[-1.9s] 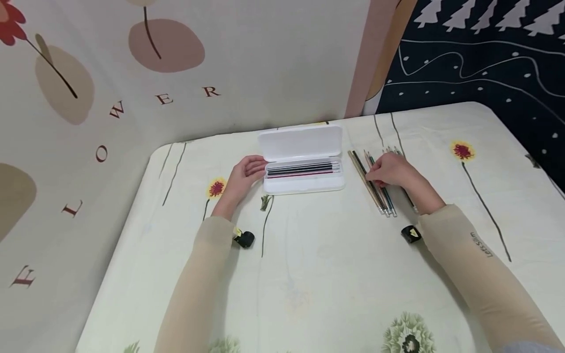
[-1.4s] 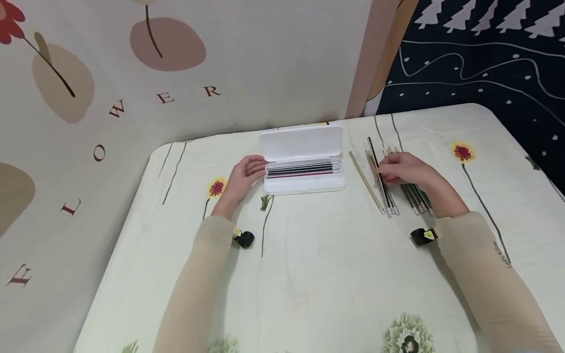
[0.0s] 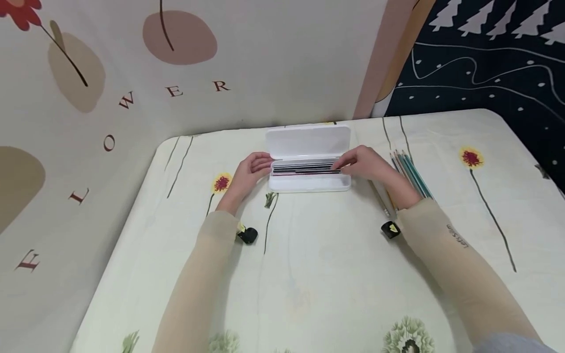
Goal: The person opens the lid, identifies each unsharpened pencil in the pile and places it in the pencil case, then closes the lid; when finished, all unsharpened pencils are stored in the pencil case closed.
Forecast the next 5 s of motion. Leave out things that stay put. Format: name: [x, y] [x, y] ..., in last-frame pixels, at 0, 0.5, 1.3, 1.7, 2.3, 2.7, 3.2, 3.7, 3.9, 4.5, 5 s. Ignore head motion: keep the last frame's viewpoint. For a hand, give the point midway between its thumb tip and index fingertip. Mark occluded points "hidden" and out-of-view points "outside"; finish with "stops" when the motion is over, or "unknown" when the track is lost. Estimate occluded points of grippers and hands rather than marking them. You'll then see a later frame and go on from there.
yellow unsharpened pencil: [375, 190] [375, 190] [375, 190] [375, 190] [375, 190] [374, 185] [371, 186] [388, 161] [390, 153] [352, 153] [315, 170]
right hand: [331, 169] [319, 169] [312, 170] [332, 160] [367, 172] [376, 195] [378, 203] [393, 177] [402, 168] [376, 157] [342, 164]

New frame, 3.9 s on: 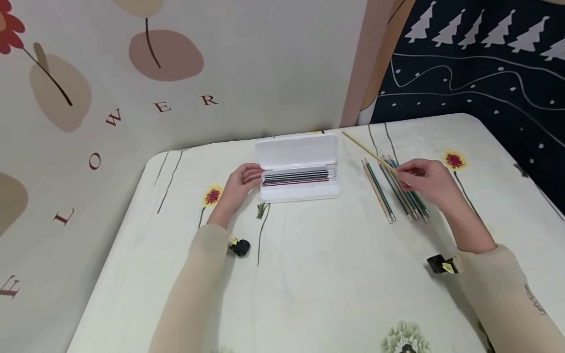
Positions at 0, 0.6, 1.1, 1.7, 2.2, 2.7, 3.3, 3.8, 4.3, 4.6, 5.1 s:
yellow unsharpened pencil: [375, 157] [339, 159] [304, 177] [299, 179] [298, 182] [298, 182] [298, 182] [298, 182] hidden hidden hidden
left hand: [253, 172] [253, 172] [253, 173] [253, 172] [252, 172] [252, 170] [249, 166] [251, 171] [254, 179] [256, 184] [256, 185]
right hand: [388, 172] [363, 162] [331, 171] [317, 173] [329, 153] [327, 141] [329, 146] [329, 159] [329, 170] [328, 174] unknown

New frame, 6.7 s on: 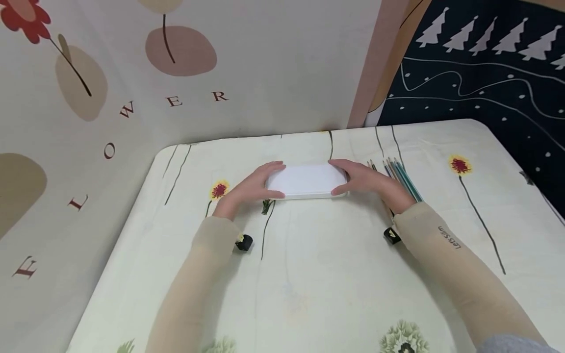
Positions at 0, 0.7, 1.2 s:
left hand: [277, 180] [294, 180] [295, 180]

